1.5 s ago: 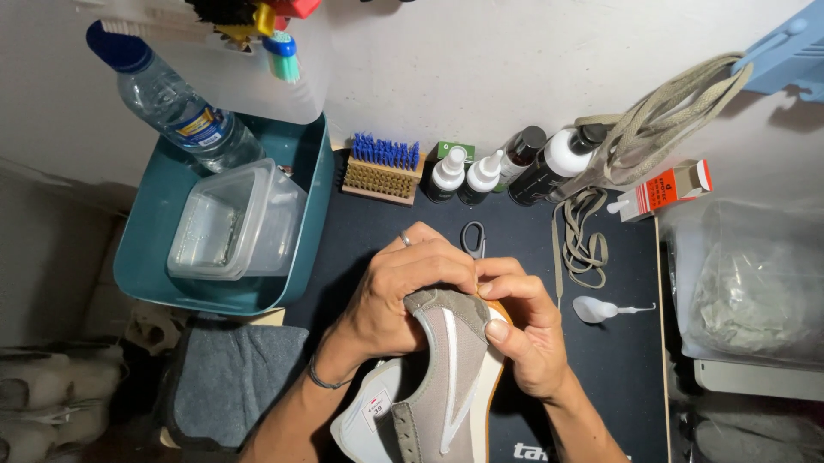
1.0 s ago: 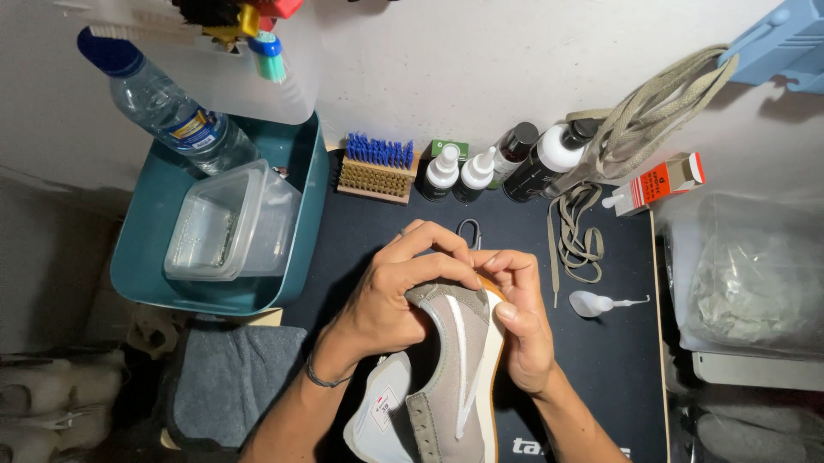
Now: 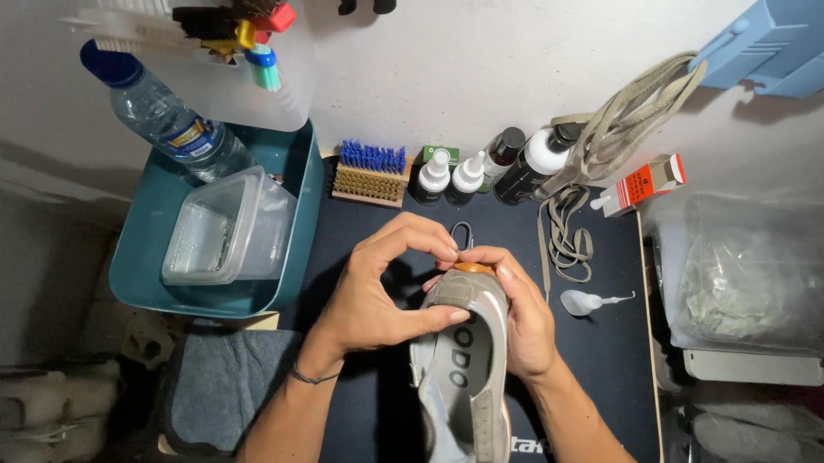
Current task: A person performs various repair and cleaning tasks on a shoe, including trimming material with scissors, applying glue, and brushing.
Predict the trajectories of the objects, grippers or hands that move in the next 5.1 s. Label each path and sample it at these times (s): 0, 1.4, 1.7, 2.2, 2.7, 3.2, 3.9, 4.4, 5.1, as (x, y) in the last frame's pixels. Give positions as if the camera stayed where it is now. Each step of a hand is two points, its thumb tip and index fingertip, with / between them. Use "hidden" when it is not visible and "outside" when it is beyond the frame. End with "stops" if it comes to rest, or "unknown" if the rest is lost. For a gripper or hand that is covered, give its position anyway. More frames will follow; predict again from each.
grey sneaker with white stripe: (463, 367) (500, 393) (494, 390) (470, 379) (453, 395) (456, 395) (456, 374) stops
left hand: (468, 313)/(452, 264) (474, 316)/(471, 305) (469, 297)/(465, 298) (461, 276)/(467, 273) (451, 295)/(459, 265) (454, 273)/(460, 260) (476, 305)/(497, 286) (474, 304)/(495, 291) (472, 297)/(493, 303)
right hand: (501, 268)/(463, 260) (467, 241)/(445, 249) (484, 261)/(451, 275) (488, 260)/(456, 274) (500, 272)/(451, 287) (509, 271)/(461, 278) (540, 274)/(491, 270) (538, 272)/(489, 269) (534, 271)/(489, 267)

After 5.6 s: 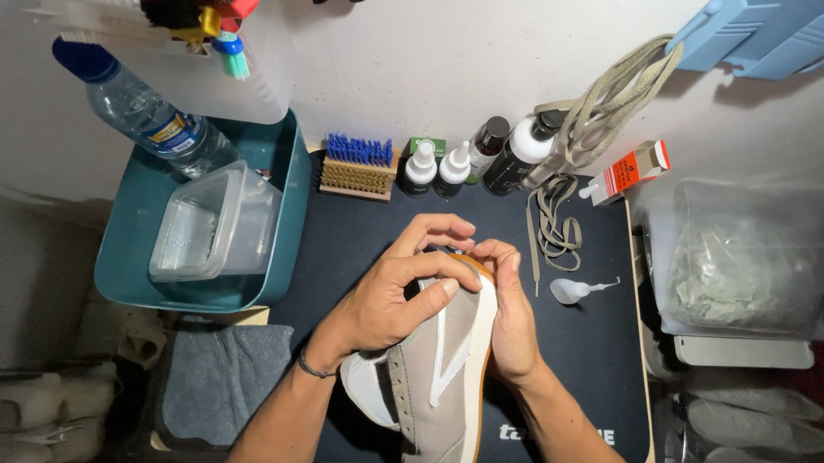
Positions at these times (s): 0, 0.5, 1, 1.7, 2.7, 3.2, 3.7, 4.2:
grey sneaker with white stripe: (438, 363) (442, 369) (445, 371) (411, 387) (428, 369) stops
small white glue bottle with thin nozzle: (569, 291) (569, 291) (569, 291) (569, 291) (585, 251) (606, 200) (590, 222) (510, 245)
orange and white glue box: (627, 171) (627, 171) (627, 171) (627, 171) (627, 171) (636, 170) (603, 200) (523, 214)
left hand: (452, 282)/(478, 289) (446, 281)/(486, 249) (434, 293)/(459, 258) (432, 293)/(438, 260) (488, 272)/(481, 254) (549, 256)/(537, 240) (546, 262)/(548, 233) (501, 265)/(529, 195)
right hand: (516, 256)/(472, 254) (513, 254)/(469, 250) (477, 242)/(455, 255) (467, 263)/(471, 263) (586, 262)/(600, 262) (610, 201)/(632, 203) (594, 224)/(612, 224) (533, 254)/(529, 231)

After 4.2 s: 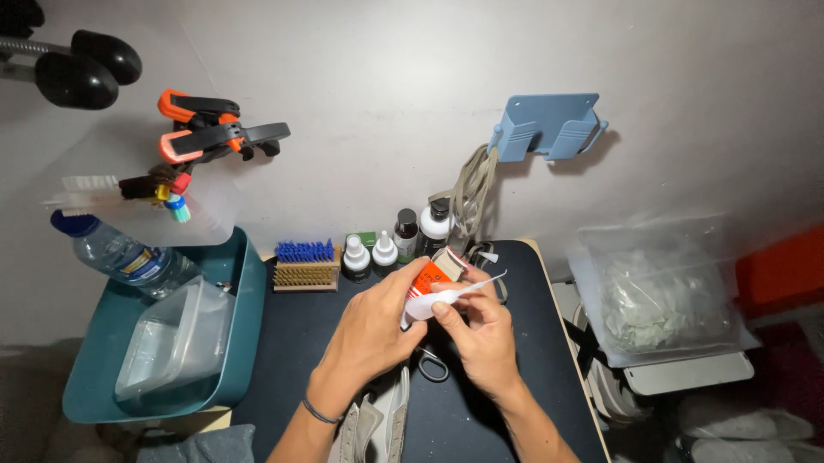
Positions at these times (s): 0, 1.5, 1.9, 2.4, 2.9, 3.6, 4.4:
small white glue bottle with thin nozzle: (431, 304) (458, 281) hidden hidden hidden hidden hidden
orange and white glue box: (435, 277) (431, 294) (432, 289) (530, 245) (515, 228) stops
left hand: (416, 320)/(425, 260) (416, 321)/(433, 272) (425, 322)/(431, 264) (413, 298)/(416, 299) (387, 277)/(388, 309) (375, 318)/(370, 312) (377, 312)/(380, 312)
right hand: (437, 306)/(433, 288) (449, 285)/(456, 273) (429, 300)/(468, 263) (523, 253)/(542, 248) (504, 252)/(523, 236) (501, 275)/(497, 266) (431, 295)/(438, 304)

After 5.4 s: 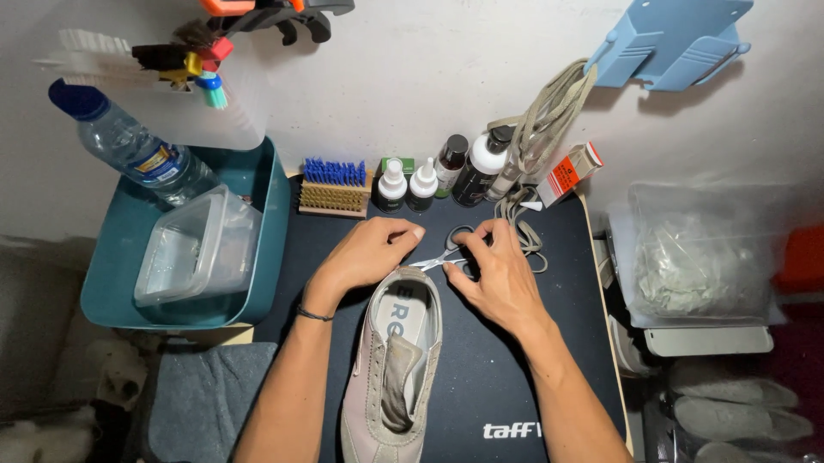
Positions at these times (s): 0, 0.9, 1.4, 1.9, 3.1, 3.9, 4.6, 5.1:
grey sneaker with white stripe: (393, 373) (393, 373) (393, 373) (393, 373) (393, 373) (393, 373) (394, 379) (461, 344)
black-handled scissors: (448, 256) (445, 251) (411, 255) (336, 218) outside (127, 23) (148, 48) (148, 48)
left hand: (411, 235)/(418, 239) (426, 251)/(431, 233) (410, 219)/(407, 221) (306, 174)/(350, 184) (278, 206)/(204, 149) (297, 190)/(295, 172) (405, 198)/(396, 240) (440, 218)/(438, 245)
right hand: (449, 267)/(457, 241) (445, 251)/(467, 248) (438, 266)/(444, 243) (413, 215)/(402, 200) (229, 36)/outside (339, 143)/(332, 143) (420, 290)/(408, 267) (471, 243)/(457, 219)

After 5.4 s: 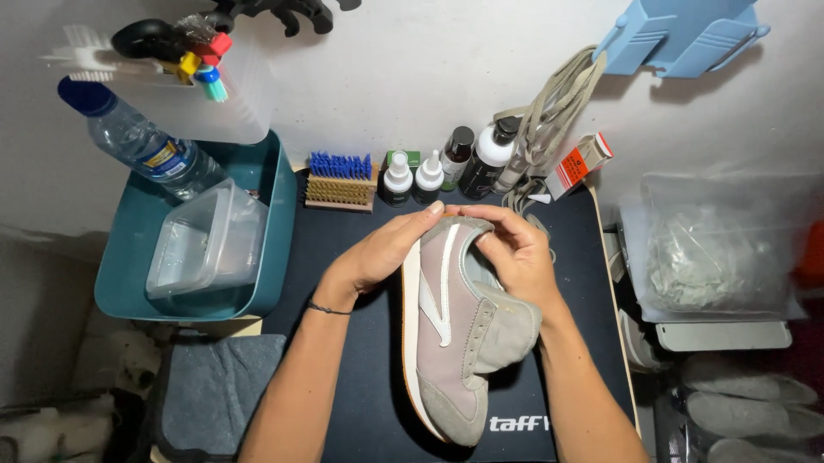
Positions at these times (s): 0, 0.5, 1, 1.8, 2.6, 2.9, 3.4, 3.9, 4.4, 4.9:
grey sneaker with white stripe: (461, 329) (442, 342) (424, 336) (415, 326) (417, 327) (421, 328) (430, 331) (444, 320) stops
left hand: (447, 201)/(470, 217) (450, 215)/(464, 237) (447, 210)/(467, 239) (440, 213)/(460, 229) (434, 227)/(464, 238) (427, 241)/(466, 237) (437, 244)/(467, 233) (454, 240)/(462, 228) (452, 249)/(463, 234) (450, 254)/(461, 241)
right hand: (470, 233)/(458, 205) (465, 244)/(468, 238) (459, 253)/(467, 235) (468, 246)/(459, 229) (480, 251)/(460, 231) (485, 250)/(464, 234) (493, 244)/(469, 237) (522, 249)/(482, 230) (504, 254)/(478, 227) (497, 267)/(467, 220)

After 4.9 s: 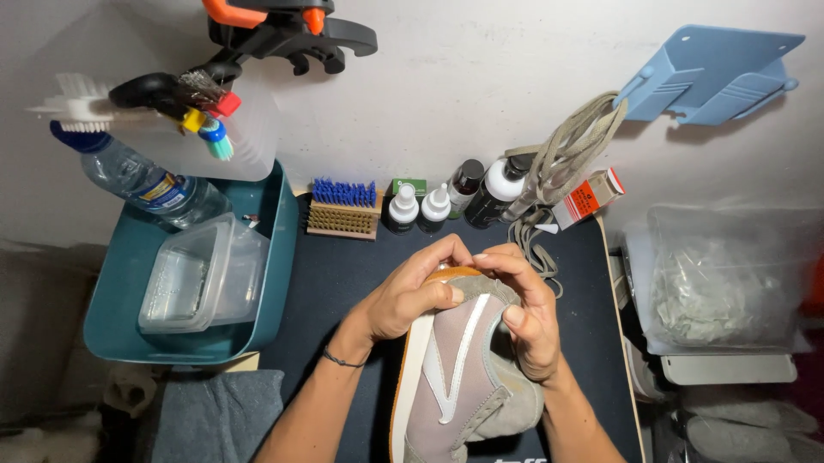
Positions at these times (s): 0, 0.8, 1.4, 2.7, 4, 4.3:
grey sneaker with white stripe: (457, 369) (466, 365) (474, 369) (476, 373) (470, 374) (469, 375)
left hand: (459, 298)/(469, 280) (448, 266)/(468, 251) (442, 265)/(473, 274) (449, 280)/(471, 282) (439, 265)/(463, 279) (443, 263)/(475, 251)
right hand: (508, 315)/(476, 260) (513, 299)/(485, 264) (514, 298)/(493, 265) (480, 298)/(480, 279) (477, 288)/(480, 279) (473, 283)/(476, 265)

